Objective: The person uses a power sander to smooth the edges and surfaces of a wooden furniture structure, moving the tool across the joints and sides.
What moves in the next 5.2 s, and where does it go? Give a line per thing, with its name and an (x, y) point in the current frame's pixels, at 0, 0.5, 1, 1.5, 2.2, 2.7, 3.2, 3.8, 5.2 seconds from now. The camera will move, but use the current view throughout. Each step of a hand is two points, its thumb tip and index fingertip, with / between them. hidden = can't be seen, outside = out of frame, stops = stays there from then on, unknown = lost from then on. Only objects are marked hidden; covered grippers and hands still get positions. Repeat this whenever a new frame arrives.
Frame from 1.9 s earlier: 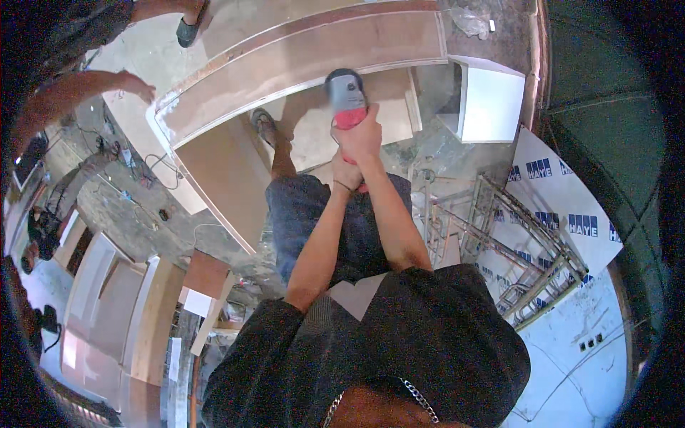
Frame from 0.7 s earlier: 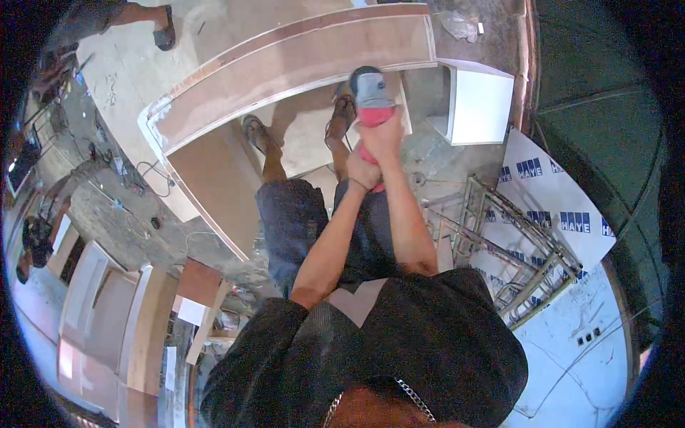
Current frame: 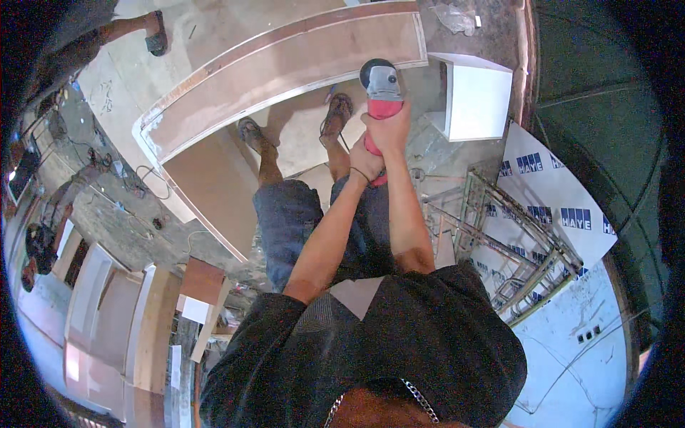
red and grey power sander: (383, 107) (428, 108) (457, 175) (454, 168) (451, 180) (445, 171) (375, 141) (297, 147) (368, 53)
left hand: (394, 147)/(379, 129) (422, 154)/(407, 131) (359, 106)/(365, 68) (370, 99)/(385, 67) (404, 61)/(374, 13) (345, 89)/(322, 46) (310, 224)/(300, 214) (254, 212)/(268, 216) (191, 182)/(202, 175)
right hand: (364, 114)/(399, 102) (410, 110)/(444, 108) (451, 166)/(471, 171) (444, 162)/(469, 166) (442, 173)/(468, 178) (435, 164)/(461, 164) (356, 147)/(390, 132) (277, 144)/(295, 136) (403, 35)/(379, 14)

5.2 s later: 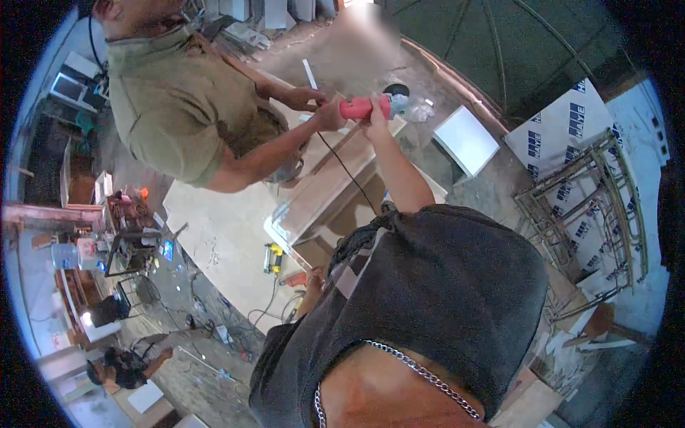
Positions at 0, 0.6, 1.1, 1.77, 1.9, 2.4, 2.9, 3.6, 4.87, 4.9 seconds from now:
red and grey power sander: (371, 107) (412, 92) stops
left hand: (316, 260)/(323, 258) (318, 257)/(321, 257) (322, 256)/(322, 252) (313, 263)/(313, 262) (318, 245)/(318, 244) (328, 213)/(316, 218) (365, 158)/(339, 147) (376, 161)/(354, 134) (388, 145)/(373, 117) (388, 144)/(372, 116)
right hand: (374, 95)/(367, 98) (338, 133)/(333, 139) (431, 225)/(435, 225) (428, 198)/(433, 200) (438, 216)/(443, 216) (445, 258)/(444, 262) (457, 249)/(458, 251) (383, 152)/(392, 154) (393, 248)/(395, 247) (391, 250)/(392, 249)

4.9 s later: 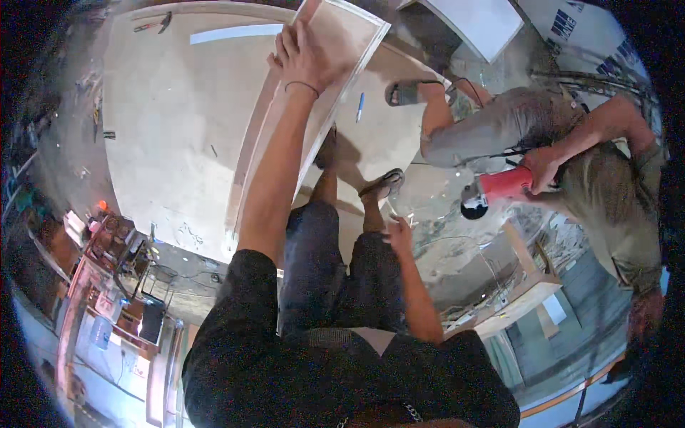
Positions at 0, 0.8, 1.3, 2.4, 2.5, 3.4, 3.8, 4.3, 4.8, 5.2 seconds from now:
left hand: (353, 70)/(299, 22) (358, 66)/(300, 27) (354, 73)/(295, 34) (322, 243)/(321, 239) (318, 238)/(316, 232) (316, 244)/(313, 237) (312, 250)/(309, 244) (310, 247)/(308, 238) (344, 278)/(344, 272) (361, 286)/(359, 282)
right hand: (389, 223)/(390, 215) (381, 232)/(383, 226) (393, 226)/(395, 222) (464, 239)/(464, 235) (456, 236)/(461, 229) (441, 244)/(444, 235) (443, 248)/(445, 240) (449, 227)/(450, 219) (390, 255)/(386, 238) (283, 305)/(277, 290)

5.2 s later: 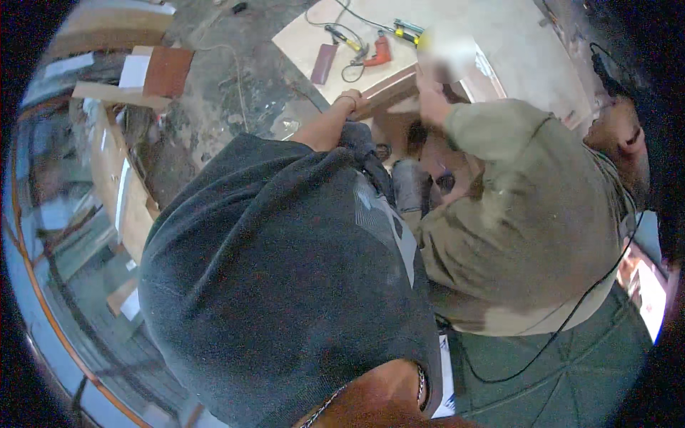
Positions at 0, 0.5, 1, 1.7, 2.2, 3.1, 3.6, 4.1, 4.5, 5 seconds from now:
left hand: (368, 104)/(358, 99) (367, 103)/(356, 96) (366, 104)/(359, 106) (356, 22)/(356, 27) (383, 50)/(383, 57) (376, 50)/(376, 54) (377, 68)/(379, 72) (344, 41)/(351, 45) (293, 73)/(301, 67) (263, 188)/(273, 179)
right hand: (478, 85)/(480, 86) (475, 100)/(474, 101) (434, 198)/(432, 200) (316, 201)/(316, 204) (375, 164)/(377, 170) (326, 165)/(324, 170) (332, 168)/(332, 173) (473, 153)/(483, 171) (424, 277)/(431, 281) (354, 272)/(359, 272)

